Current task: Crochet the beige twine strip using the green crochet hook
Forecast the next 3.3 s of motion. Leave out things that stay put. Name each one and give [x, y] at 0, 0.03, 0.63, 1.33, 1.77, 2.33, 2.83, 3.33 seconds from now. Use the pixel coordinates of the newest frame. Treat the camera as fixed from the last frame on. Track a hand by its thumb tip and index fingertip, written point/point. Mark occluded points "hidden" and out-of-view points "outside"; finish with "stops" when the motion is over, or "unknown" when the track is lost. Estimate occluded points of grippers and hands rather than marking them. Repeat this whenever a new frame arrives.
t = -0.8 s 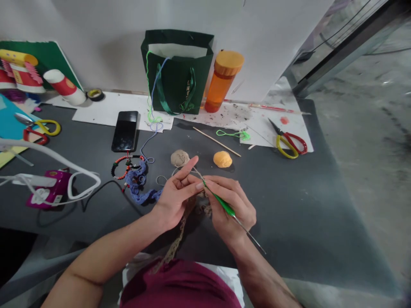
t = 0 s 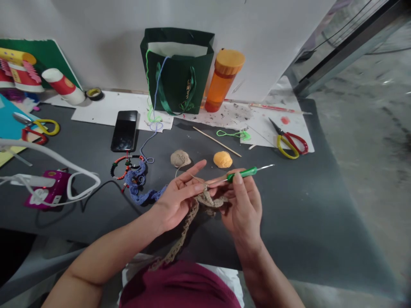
green crochet hook: [242, 175] [240, 174] [234, 178] [229, 183] [232, 178] [238, 180] [253, 188] [241, 190]
beige crocheted twine strip: [196, 203] [196, 203] [191, 204] [189, 211] [189, 208] [189, 205] stops
left hand: [207, 184]/[206, 163] [208, 185]/[207, 163] [211, 190]/[200, 159] [214, 194]/[204, 162] [209, 188]/[198, 157] [208, 186]/[202, 157] [206, 182]/[200, 157] [206, 184]/[203, 161]
right hand: [233, 174]/[223, 177] [232, 173]/[222, 177] [220, 177]/[215, 176] [211, 182]/[208, 180] [216, 178]/[213, 176] [222, 177]/[219, 178] [234, 184]/[227, 181] [219, 185]/[217, 181]

